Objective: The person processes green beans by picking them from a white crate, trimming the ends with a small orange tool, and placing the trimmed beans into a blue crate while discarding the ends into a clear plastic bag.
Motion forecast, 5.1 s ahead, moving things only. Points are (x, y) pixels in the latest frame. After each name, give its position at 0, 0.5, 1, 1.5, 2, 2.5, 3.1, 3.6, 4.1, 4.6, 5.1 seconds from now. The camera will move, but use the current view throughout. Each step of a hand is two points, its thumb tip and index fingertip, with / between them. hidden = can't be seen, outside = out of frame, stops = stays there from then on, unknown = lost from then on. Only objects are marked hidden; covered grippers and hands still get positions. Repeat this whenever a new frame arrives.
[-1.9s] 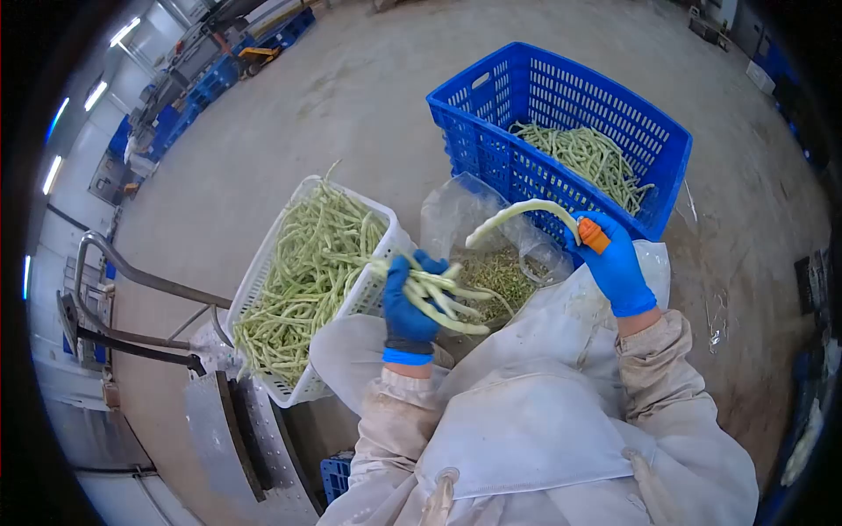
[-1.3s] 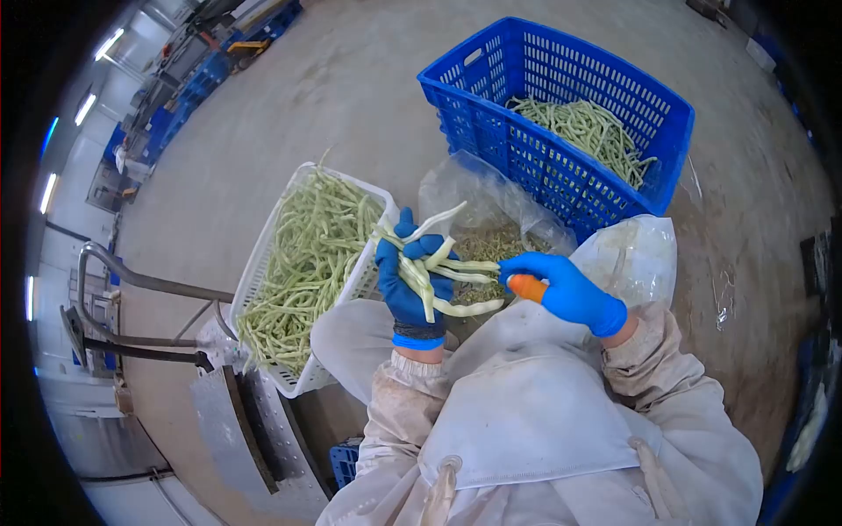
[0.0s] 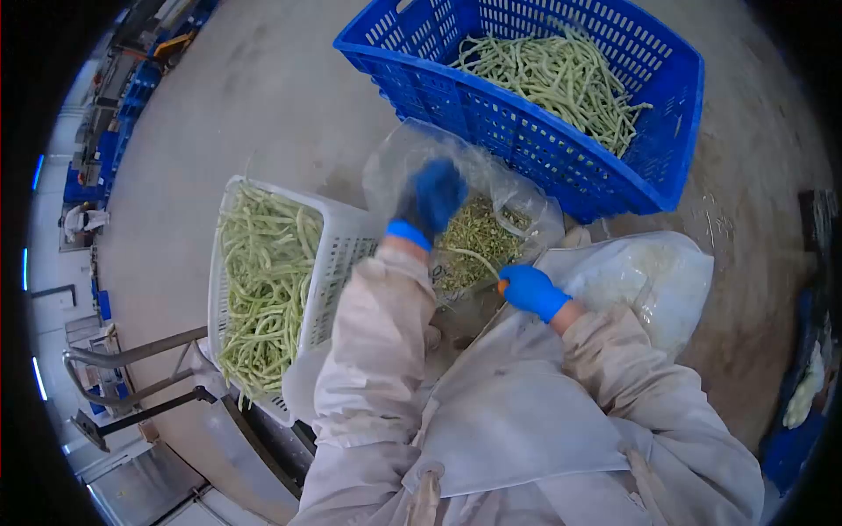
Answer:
small orange trimming tool: (503, 285) (488, 307) (490, 278) (498, 281) (500, 268) (546, 247) (480, 294) (496, 259) (501, 289) stops
single green bean: (474, 256) (492, 270) (464, 250) (443, 257) (454, 286) (357, 310) (403, 297) (553, 29) hidden hidden hidden
left hand: (461, 187)/(462, 179) (480, 259)/(477, 270) (469, 258)/(479, 258) (447, 287)/(434, 285) (444, 333)/(438, 312) (292, 316)/(304, 294) (329, 300)/(351, 276) (484, 82)/(481, 44) (226, 351)/(212, 337) (292, 347)/(274, 331) (310, 328)/(288, 309)
right hand: (502, 283)/(503, 279) (486, 305)/(487, 300) (489, 273)/(488, 251) (496, 270)/(478, 237) (485, 278)/(468, 259) (540, 236)/(531, 216) (476, 298)/(464, 282) (494, 259)/(485, 254) (497, 292)/(484, 277) (500, 288)/(492, 282) (501, 288)/(495, 284)

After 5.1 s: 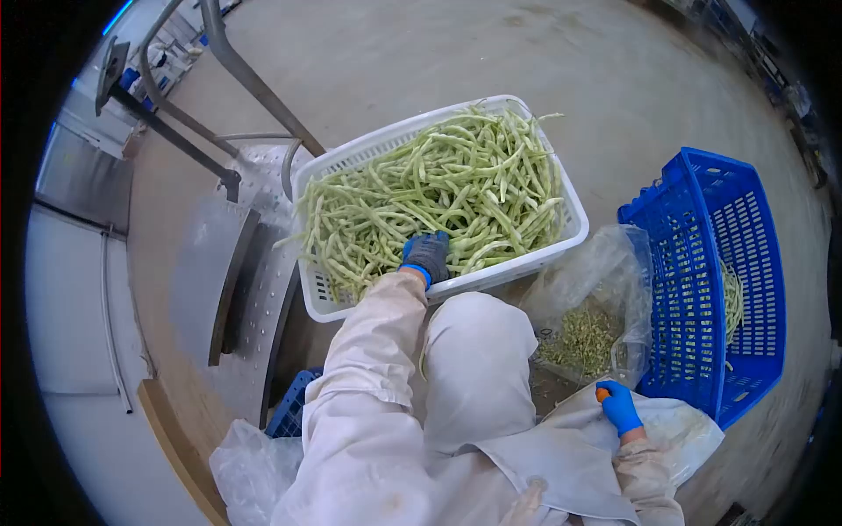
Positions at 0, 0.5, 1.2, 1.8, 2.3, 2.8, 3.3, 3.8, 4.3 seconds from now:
small orange trimming tool: (603, 393) (604, 393) (604, 391) (725, 313) (685, 374) (705, 407) (718, 386) (731, 449) (755, 387)
bunch of green beans: hidden (403, 238) (366, 200) (641, 268) (674, 359) (660, 388) (665, 433) (667, 429) (644, 401)
left hand: (446, 272)/(441, 235) (397, 255)/(393, 223) (375, 222)/(375, 208) (649, 300)/(649, 274) (674, 390)/(681, 361) (652, 419)/(667, 389) (651, 466)/(674, 433) (652, 463)/(674, 431) (644, 423)/(661, 396)
right hand: (600, 393)/(597, 387) (601, 392)/(598, 388) (601, 393)/(598, 385) (732, 315)/(726, 289) (708, 375)/(721, 355) (706, 403)/(715, 386) (714, 380)/(724, 366) (734, 434)/(754, 417) (756, 380)/(765, 361)

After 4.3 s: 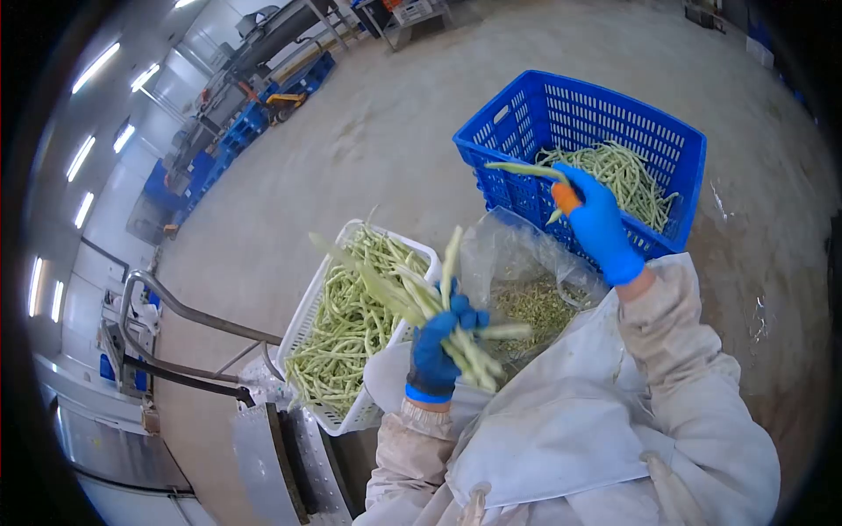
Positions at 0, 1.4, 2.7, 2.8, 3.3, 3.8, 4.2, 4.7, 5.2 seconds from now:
small orange trimming tool: (564, 197) (531, 297) (537, 285) (538, 284) (551, 257) (528, 284) (529, 280) (530, 288) (538, 263)
bunch of green beans: (432, 310) (482, 308) (504, 303) (507, 302) (493, 296) (492, 305) (491, 306) (493, 303) (499, 314)
left hand: (449, 320)/(459, 296) (500, 326)/(503, 304) (516, 334)/(512, 315) (518, 330)/(514, 312) (509, 322)/(509, 298) (504, 328)/(506, 311) (502, 323)/(506, 310) (506, 320)/(509, 309) (507, 338)/(522, 318)
right hand: (550, 196)/(547, 177) (531, 295)/(508, 290) (539, 290)/(526, 286) (533, 284)/(527, 282) (550, 258)/(531, 235) (528, 283)/(508, 276) (523, 279)/(506, 264) (531, 288)/(517, 278) (538, 255)/(513, 239)

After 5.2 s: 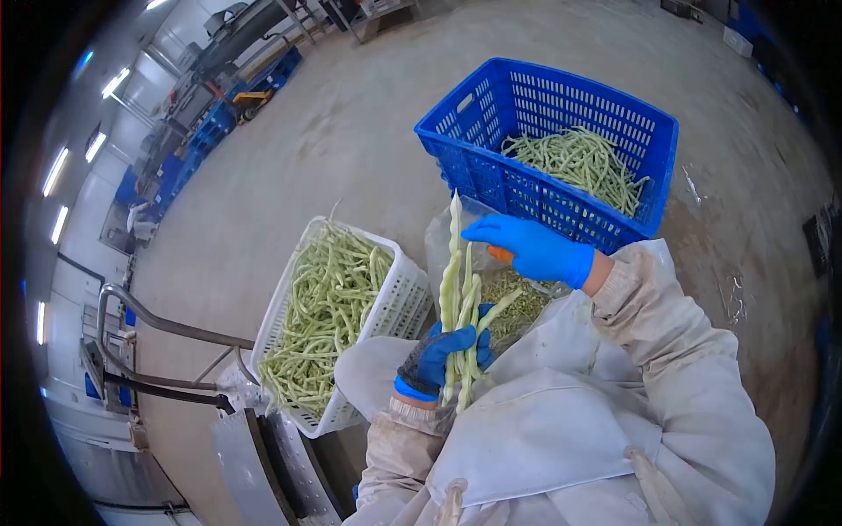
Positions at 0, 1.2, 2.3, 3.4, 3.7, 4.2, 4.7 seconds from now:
small orange trimming tool: (500, 254) (502, 275) (562, 222) (558, 229) (497, 304) (568, 219) (524, 275)
bunch of green beans: (462, 309) (460, 307) (475, 305) (482, 294) (482, 315) (483, 310) (491, 327)
left hand: (470, 334)/(486, 311) (473, 323)/(475, 308) (490, 332)/(489, 320) (475, 328)/(461, 298) (477, 332)/(463, 295) (471, 332)/(463, 295) (479, 343)/(482, 295)
right hand: (500, 245)/(473, 230) (494, 271)/(473, 254) (558, 221)/(553, 210) (547, 228)/(535, 212) (498, 303)/(478, 300) (560, 215)/(553, 202) (516, 278)/(501, 269)

